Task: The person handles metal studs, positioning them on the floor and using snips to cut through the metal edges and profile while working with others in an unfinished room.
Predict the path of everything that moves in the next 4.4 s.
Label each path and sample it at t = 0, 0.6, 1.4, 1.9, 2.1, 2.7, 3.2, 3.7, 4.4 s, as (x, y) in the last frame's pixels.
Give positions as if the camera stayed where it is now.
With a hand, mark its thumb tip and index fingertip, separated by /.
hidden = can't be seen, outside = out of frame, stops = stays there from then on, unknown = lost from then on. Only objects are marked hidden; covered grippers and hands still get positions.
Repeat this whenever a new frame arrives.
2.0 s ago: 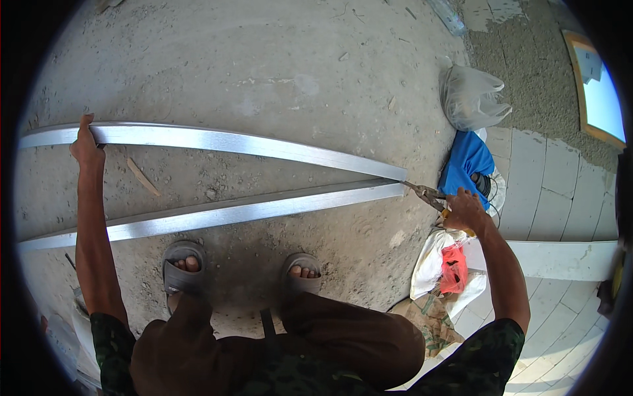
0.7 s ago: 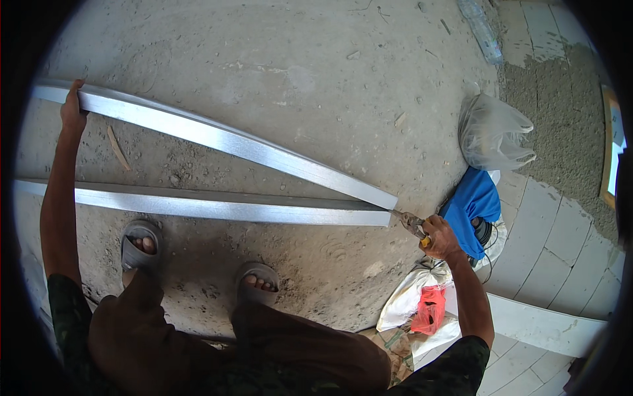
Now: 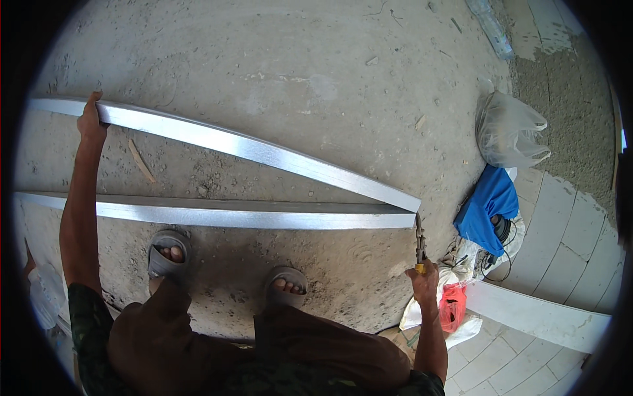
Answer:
long silver metal stud: (218, 140) (119, 111) (107, 117) (96, 109) (87, 114) (98, 103) (93, 112) (107, 104) (108, 116)
long silver metal stud: (213, 215) (213, 215) (213, 215) (213, 215) (101, 193) (84, 202) (79, 238) (75, 244) (71, 293)
left hand: (101, 92)/(98, 102) (107, 97)/(98, 113) (104, 108)/(94, 127) (74, 183)/(82, 200) (79, 190)/(84, 199) (56, 201)/(58, 200) (55, 234)/(58, 233) (65, 244)/(66, 242) (53, 295)/(56, 287)
right hand: (409, 273)/(420, 267) (392, 266)/(403, 257) (410, 242)/(433, 219) (283, 192)/(293, 150) (271, 192)/(291, 156) (296, 184)/(316, 158) (301, 193)/(319, 166) (342, 197)/(364, 177) (335, 213)/(360, 196)

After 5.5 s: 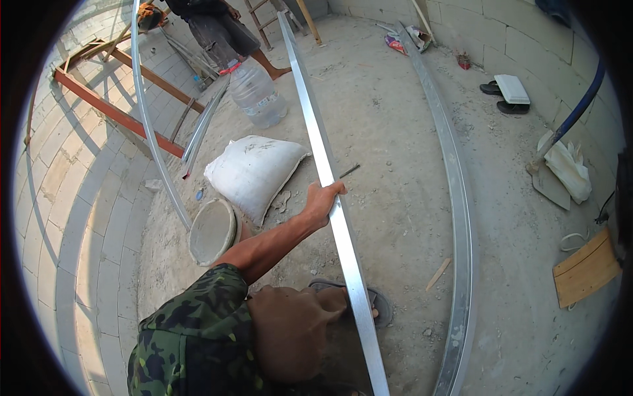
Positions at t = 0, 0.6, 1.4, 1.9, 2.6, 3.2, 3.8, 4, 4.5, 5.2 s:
long silver metal stud: (458, 193) (460, 190) (479, 204) (482, 211) (470, 199) (454, 235) (479, 287) (482, 299) stops
long silver metal stud: (332, 193) (330, 202) (359, 211) (351, 201) (351, 201) (396, 222) (435, 311) (451, 342) (462, 351) (461, 349)
left hand: (343, 189)/(338, 188) (339, 196)/(337, 196) (377, 186)/(355, 168) (478, 164)/(473, 178) (460, 139)/(458, 150) (439, 266)/(454, 243) (428, 321)/(449, 305) (443, 354)/(463, 337) (443, 387)/(464, 379) (449, 372)/(459, 373)
right hand: outside outside outside outside (470, 374)/(481, 385) (468, 333)/(482, 338) (475, 367)/(497, 366) outside outside outside

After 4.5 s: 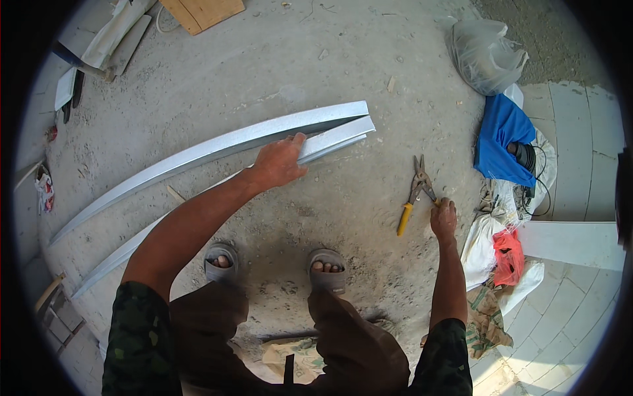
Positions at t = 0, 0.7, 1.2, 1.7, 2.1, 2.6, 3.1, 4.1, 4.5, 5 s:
long silver metal stud: (235, 177) (223, 191) (216, 187) (183, 126) (183, 126) (183, 126) (183, 126) (183, 126) (234, 186) (227, 197)
yellow-handled tin snips: (418, 190) (395, 189) (398, 195) (420, 199) (427, 143) (418, 126) (390, 125) (387, 123) (392, 135) (398, 158)
left hand: (305, 171)/(300, 141) (291, 159)/(293, 147) (289, 160)/(290, 146) (388, 176)/(382, 193) (400, 137)/(432, 162) (408, 133)/(441, 131) (387, 120)/(425, 127) (276, 171)/(254, 166) (261, 188)/(245, 174) (256, 197)/(245, 194)
right hand: (437, 209)/(443, 201) (390, 188)/(382, 190) (381, 209)/(379, 208) (426, 239)/(415, 242) (427, 163)/(426, 169) (432, 155)/(437, 157) (420, 144)/(426, 145) (427, 138)/(430, 137) (415, 179)/(418, 176) (408, 210)/(409, 206)

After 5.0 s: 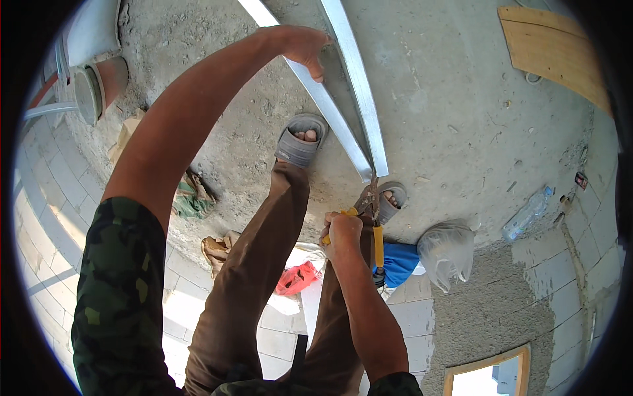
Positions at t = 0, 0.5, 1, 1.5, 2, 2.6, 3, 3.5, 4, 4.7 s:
long silver metal stud: (356, 79) (345, 65) (379, 74) (382, 69) (357, 70) stops
yellow-handled tin snips: (368, 210) (368, 216) (381, 210) (392, 209) (390, 206) (402, 200) (393, 205) (395, 207) (389, 210) (390, 213)
left hand: (311, 76)/(310, 58) outside outside outside (363, 210)/(350, 199) (406, 222)/(414, 219) (403, 220)/(416, 221) (378, 206)/(409, 213) (387, 208)/(404, 215) (395, 219)/(405, 224)
right hand: (328, 217)/(331, 217) (330, 227)/(330, 232) (350, 231)/(351, 237) (372, 224)/(375, 228) (377, 225)/(379, 224) (385, 215)/(384, 216) (371, 217)/(374, 221) (380, 230)/(408, 221) (372, 234)/(399, 212) (378, 242)/(402, 218)

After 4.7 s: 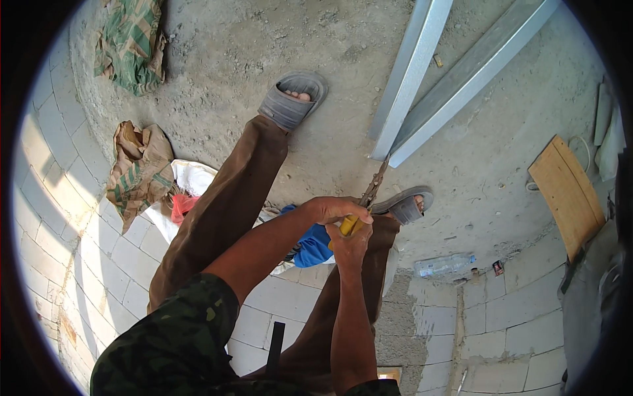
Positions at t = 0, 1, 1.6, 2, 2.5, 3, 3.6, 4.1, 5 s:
yellow-handled tin snips: (363, 205) (370, 215) (377, 216) (378, 216) (373, 216) (373, 212) (379, 208) (377, 212) (361, 205)
left hand: (373, 217)/(372, 223) (379, 218)/(374, 214) (396, 224)/(388, 220) (393, 222)/(390, 227) (387, 227)/(383, 226) (367, 195)/(377, 211) (387, 203)/(388, 210) (396, 209)/(393, 221) (374, 211)/(372, 211)
right hand: (333, 226)/(367, 214) (349, 246)/(368, 223) (363, 248)/(367, 228) (358, 247)/(361, 241) (355, 248)/(359, 240) (356, 241)/(363, 226) (365, 239)/(379, 226) (356, 239)/(377, 218) (340, 237)/(360, 221)

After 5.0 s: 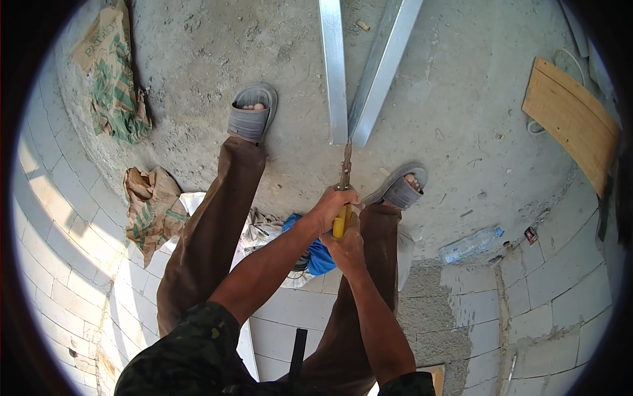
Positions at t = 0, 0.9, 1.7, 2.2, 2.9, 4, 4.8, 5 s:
yellow-handled tin snips: (343, 196) (353, 191) (348, 196) (334, 226) (347, 196) (353, 199) stops
left hand: (357, 199)/(358, 201) (366, 183)/(369, 190) (357, 195)/(359, 194) (350, 223)/(348, 221) (362, 182)/(361, 188) (363, 199)/(365, 205) (361, 192)/(371, 213) (360, 190)/(371, 210)
right hand: (327, 233)/(348, 214) (343, 224)/(367, 209) (331, 224)/(354, 203) (315, 262)/(333, 238) (333, 236)/(353, 217) (343, 229)/(359, 209) (342, 245)/(360, 223) (344, 241)/(363, 223)

